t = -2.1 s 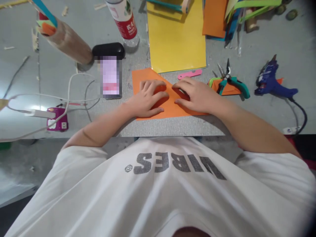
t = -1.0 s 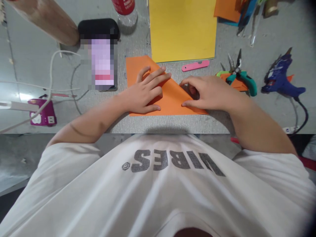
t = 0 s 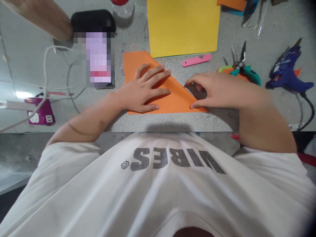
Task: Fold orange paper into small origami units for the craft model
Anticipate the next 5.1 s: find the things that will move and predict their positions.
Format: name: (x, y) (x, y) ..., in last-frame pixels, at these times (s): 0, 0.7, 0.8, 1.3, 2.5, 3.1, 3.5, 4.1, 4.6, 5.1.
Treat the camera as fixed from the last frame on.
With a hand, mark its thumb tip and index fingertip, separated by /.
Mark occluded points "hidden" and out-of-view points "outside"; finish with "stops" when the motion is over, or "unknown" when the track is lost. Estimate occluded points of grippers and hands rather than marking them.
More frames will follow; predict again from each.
right hand: (189, 107)/(186, 91) (197, 106)/(197, 95) (198, 106)/(197, 95) (200, 107)/(195, 95) (196, 106)/(193, 93) (195, 103)/(190, 93) (198, 101)/(193, 94) (195, 101)/(192, 94) (196, 102)/(191, 93) (198, 101)/(197, 95)

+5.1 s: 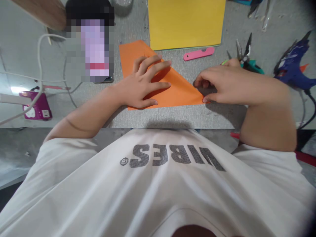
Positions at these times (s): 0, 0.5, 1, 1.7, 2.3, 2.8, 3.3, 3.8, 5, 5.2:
orange paper sheet: (160, 80) (160, 83) (158, 86) (159, 91) (159, 94) (159, 94) (156, 93) (155, 92) (152, 53) (159, 54)
left hand: (160, 107)/(168, 89) (160, 107)/(172, 89) (159, 106)/(170, 81) (158, 102)/(163, 70) (159, 108)/(165, 71) (159, 108)/(164, 67) (159, 108)/(163, 67) (159, 109)/(163, 70) (142, 66)/(146, 74) (136, 54)/(137, 60)
right hand: (199, 97)/(199, 91) (190, 92)/(181, 98) (186, 97)/(172, 102) (182, 102)/(174, 107) (171, 99)/(157, 84) (193, 102)/(181, 93) (211, 120)/(203, 119) (203, 113)/(197, 111) (174, 102)/(163, 90) (180, 72)/(192, 43)

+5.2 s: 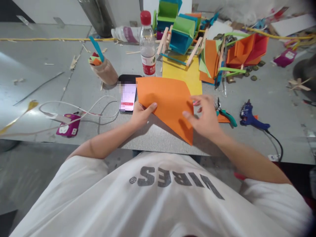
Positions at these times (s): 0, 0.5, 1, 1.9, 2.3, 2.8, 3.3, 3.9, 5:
orange paper sheet: (169, 103) (177, 101) (182, 100) (179, 114) (181, 114) (182, 114) (185, 113) (186, 113) (188, 113)
left hand: (158, 102)/(155, 104) (158, 98)/(154, 101) (158, 100)/(154, 100) (159, 104)/(148, 97) (159, 100)/(155, 100) (159, 100)/(154, 104) (156, 100)/(153, 105) (158, 105)/(155, 106) (161, 106)/(156, 106)
right hand: (181, 113)/(187, 100) (190, 100)/(192, 105) (195, 101)/(196, 99) (197, 106)/(195, 108) (193, 108)/(205, 98) (194, 111)/(207, 100) (195, 117)/(214, 98) (202, 102)/(203, 103) (204, 101)/(205, 104)

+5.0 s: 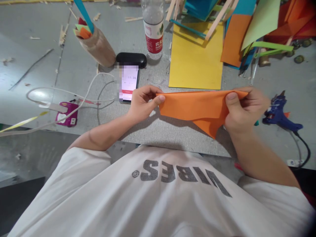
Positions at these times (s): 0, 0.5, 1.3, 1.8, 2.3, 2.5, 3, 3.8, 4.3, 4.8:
orange paper sheet: (201, 108) (199, 111) (196, 128) (194, 126) (192, 125) (190, 127) (189, 125) (189, 121) (194, 120) (196, 117)
left hand: (168, 99)/(161, 97) (168, 97)/(161, 98) (176, 113)/(171, 113) (177, 110)/(172, 112) (175, 106)/(170, 109) (174, 107)/(170, 110) (171, 105)/(168, 108) (166, 99)/(166, 99) (185, 103)/(187, 108) (187, 101)/(185, 107)
right hand: (227, 93)/(225, 97) (223, 96)/(224, 95) (177, 114)/(184, 113) (174, 111)/(177, 113) (175, 109)/(182, 113) (175, 108)/(179, 115) (177, 107)/(179, 114) (189, 106)/(185, 111) (197, 106)/(195, 113) (202, 102)/(197, 108)

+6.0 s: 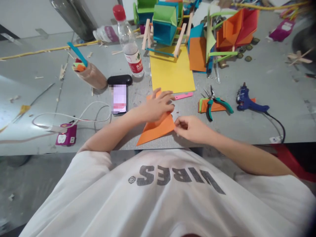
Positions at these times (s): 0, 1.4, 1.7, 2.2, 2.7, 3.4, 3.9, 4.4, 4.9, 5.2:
orange paper sheet: (158, 123) (159, 127) (158, 127) (158, 126) (159, 126) (159, 126) (159, 125) (157, 121) (155, 112) (157, 112)
pink craft knife: (184, 96) (172, 99) (173, 102) (173, 117) (170, 128) (168, 129) (173, 137) (173, 135) (171, 127) (172, 127)
left hand: (163, 109)/(171, 113) (167, 125)/(167, 119) (167, 124)/(165, 121) (161, 120)/(163, 120) (163, 120)/(167, 118) (165, 120)/(168, 117) (166, 123)/(169, 118) (165, 122)/(170, 113) (161, 120)/(165, 112) (160, 119)/(165, 112)
right hand: (173, 131)/(178, 131) (169, 98)/(172, 102) (172, 101)/(172, 103) (171, 115)/(175, 120) (171, 124)/(170, 131) (169, 124)/(169, 130) (177, 131)/(174, 138) (174, 133)/(167, 137) (171, 125)/(168, 129) (171, 126)/(165, 127)

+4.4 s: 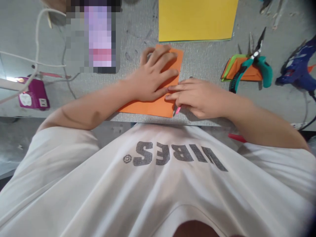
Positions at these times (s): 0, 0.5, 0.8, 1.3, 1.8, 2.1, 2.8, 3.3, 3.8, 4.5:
orange paper sheet: (159, 88) (158, 73) (161, 73) (161, 72) (161, 74) (161, 74) (162, 74) (162, 74) (162, 74) (160, 76)
pink craft knife: (179, 109) (178, 98) (179, 99) (179, 98) (180, 99) (177, 102) (179, 100) (177, 106) (175, 98) (172, 110)
left hand: (171, 90)/(178, 77) (166, 86)/(172, 75) (164, 85)/(172, 74) (168, 96)/(174, 76) (173, 101)/(173, 77) (171, 102)/(174, 75) (171, 103)/(175, 75) (171, 105)/(175, 75) (170, 104)/(175, 74) (170, 110)/(174, 72)
right hand: (180, 106)/(170, 110) (178, 95)/(172, 100) (178, 97)/(169, 98) (179, 94)/(171, 98) (180, 95)/(174, 98) (179, 97)/(172, 101) (180, 96)/(175, 102) (181, 101)/(175, 107) (174, 100)/(174, 101) (174, 107)/(175, 111)

